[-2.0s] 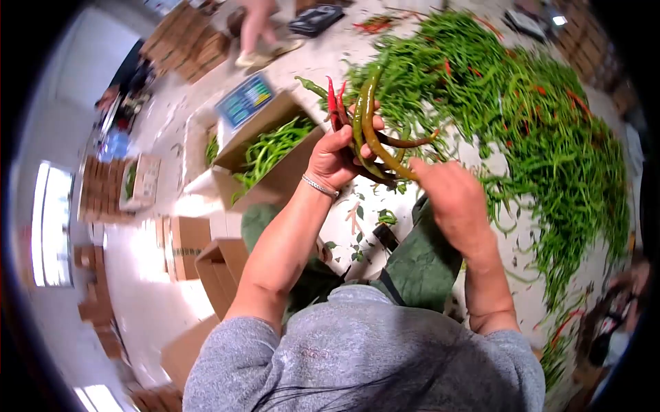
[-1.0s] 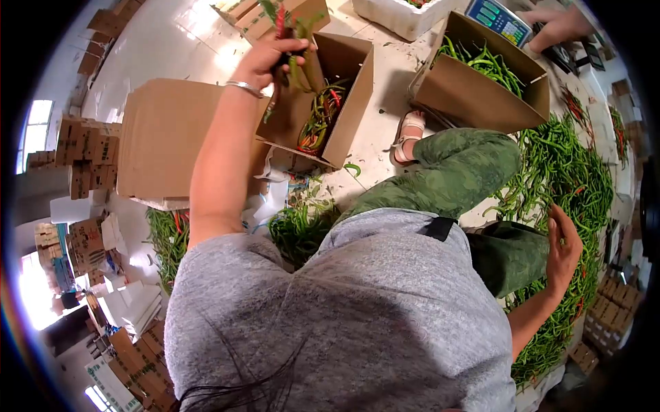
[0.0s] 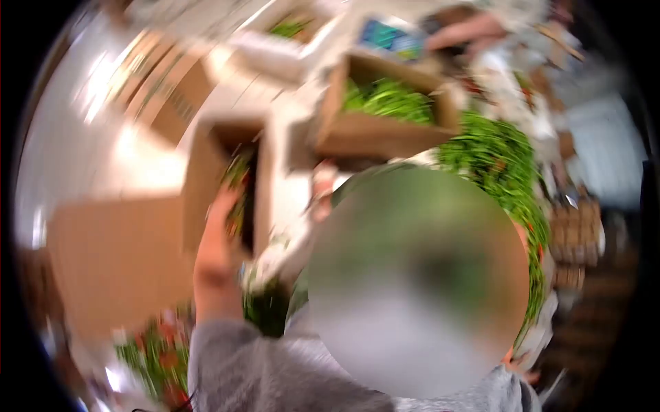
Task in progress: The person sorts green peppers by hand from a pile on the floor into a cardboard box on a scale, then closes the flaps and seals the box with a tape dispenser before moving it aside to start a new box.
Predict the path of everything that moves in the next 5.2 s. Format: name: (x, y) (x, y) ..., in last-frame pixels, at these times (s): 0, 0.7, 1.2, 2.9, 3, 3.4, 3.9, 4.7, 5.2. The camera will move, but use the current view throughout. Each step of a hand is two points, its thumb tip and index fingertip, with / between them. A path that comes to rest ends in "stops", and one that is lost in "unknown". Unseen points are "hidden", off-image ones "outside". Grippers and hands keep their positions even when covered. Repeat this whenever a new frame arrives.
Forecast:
left hand: (244, 185)/(243, 173) (238, 207)/(240, 207) (295, 113)/(294, 98) unknown
right hand: (490, 227)/(491, 215) (512, 259)/(513, 250) (521, 292)/(521, 283) unknown

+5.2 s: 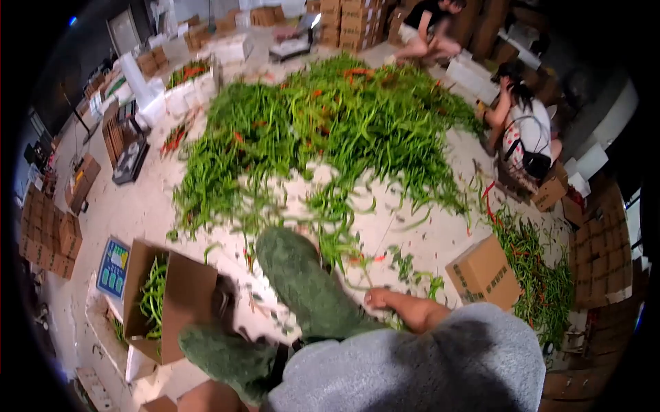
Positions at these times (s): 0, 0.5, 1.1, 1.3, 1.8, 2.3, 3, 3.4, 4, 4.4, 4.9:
small bunch of green peppers: hidden hidden hidden hidden hidden hidden hidden (344, 200) (295, 212) (293, 206) (293, 212)

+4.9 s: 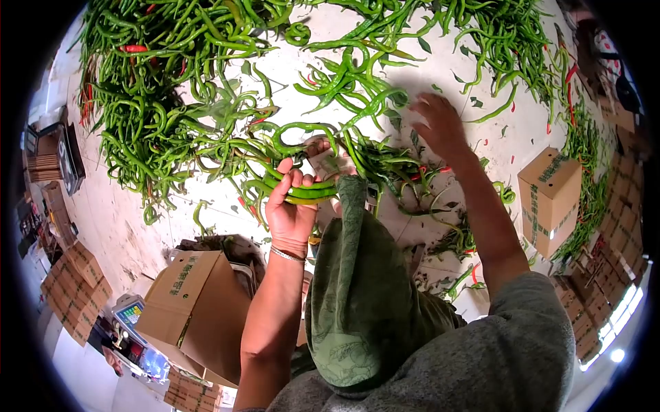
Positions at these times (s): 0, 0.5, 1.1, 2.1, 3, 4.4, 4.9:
small bunch of green peppers: (301, 191) (300, 193) (298, 192) (298, 193) (290, 195) (300, 198) (293, 202)
left hand: (285, 179)/(290, 162) (280, 181)/(287, 164) (277, 179)/(284, 164) (279, 180)/(286, 165) (268, 181)/(274, 167) (280, 184)/(287, 170) (273, 189)/(279, 175)
right hand: (417, 125)/(415, 113) (360, 97)/(346, 79) (352, 111)/(332, 80) (389, 45)/(387, 29) (397, 88)/(393, 89) (353, 117)/(335, 83) (358, 116)/(341, 93)

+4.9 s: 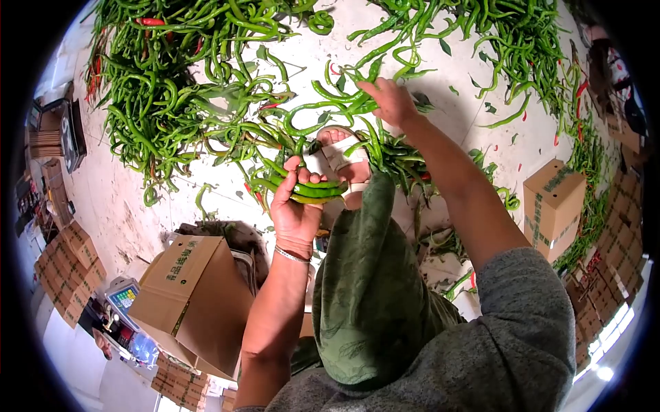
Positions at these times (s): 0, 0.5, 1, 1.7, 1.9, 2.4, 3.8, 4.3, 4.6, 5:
small bunch of green peppers: (309, 188) (225, 302) outside outside outside hidden hidden hidden hidden hidden
handful of curved green peppers: (356, 99) (466, 84) hidden outside outside outside (171, 322) (185, 329) stops
single long green pepper: hidden hidden hidden hidden hidden outside (190, 406) (189, 407) (193, 409) (195, 410)
left hand: (290, 174)/(297, 160) (181, 308)/(177, 294) outside outside outside outside (204, 410)/(197, 409) (202, 410)/(195, 410) (205, 411)/(198, 411) outside/(202, 410)
right hand: (376, 109)/(361, 85) (449, 93)/(443, 42) unknown

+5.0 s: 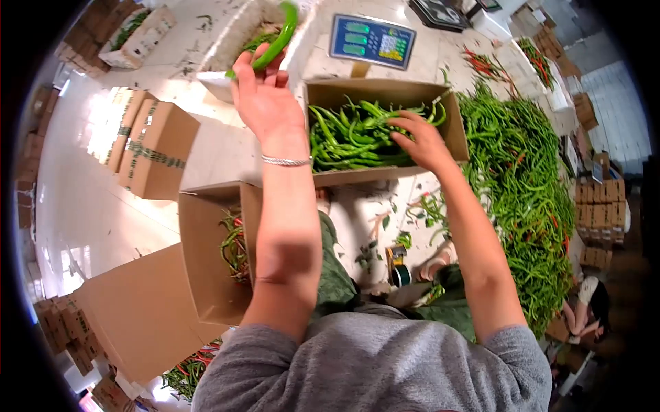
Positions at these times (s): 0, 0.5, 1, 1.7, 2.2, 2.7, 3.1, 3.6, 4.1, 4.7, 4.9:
single long green pepper: (278, 43) outside hidden hidden hidden hidden hidden hidden hidden hidden hidden
bunch of long green peppers: hidden hidden hidden hidden (481, 258) (477, 263) (491, 234) (499, 243) (496, 230) (491, 232) (491, 232)
left hand: (235, 67)/(248, 53) outside (425, 77)/(417, 59) (482, 241)/(478, 239) (481, 246)/(475, 245) (483, 251)/(481, 254) (495, 228)/(494, 231) (500, 243)/(497, 238) (498, 226)/(499, 226) stops
right hand: (395, 135)/(392, 121) (534, 236)/(533, 227) (494, 328)/(492, 326) (453, 296)/(456, 295) (477, 268)/(479, 266) (479, 277)/(481, 274) (456, 316)/(454, 319) (496, 260)/(497, 258) (501, 254)/(504, 266) (471, 267)/(473, 265) (476, 273)/(481, 274)

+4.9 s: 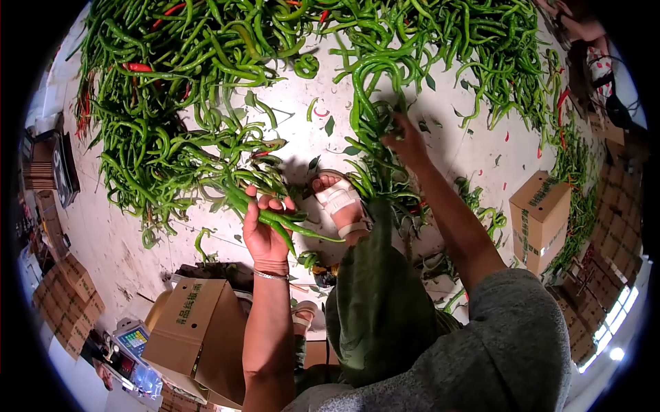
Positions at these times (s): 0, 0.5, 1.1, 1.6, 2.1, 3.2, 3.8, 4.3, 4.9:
bunch of long green peppers: (266, 214) (276, 220) (308, 194) (301, 203) (295, 196) (263, 251) outside outside (224, 410)
clump of curly green peppers: (373, 98) (390, 136) (390, 136) (390, 136) (390, 136) (390, 136) hidden hidden hidden
large handful of green peppers: hidden hidden hidden hidden hidden (390, 52) hidden hidden outside
left hand: (250, 205)/(251, 190) (255, 211)/(262, 200) (297, 184)/(297, 176) (295, 199)/(299, 191) (302, 193)/(302, 159) (248, 247)/(245, 217) outside outside outside
right hand: (383, 139)/(393, 115) (371, 138)/(383, 107) (357, 218)/(339, 203) (420, 132)/(425, 127) (353, 132)/(351, 125) (411, 73)/(412, 56) unknown

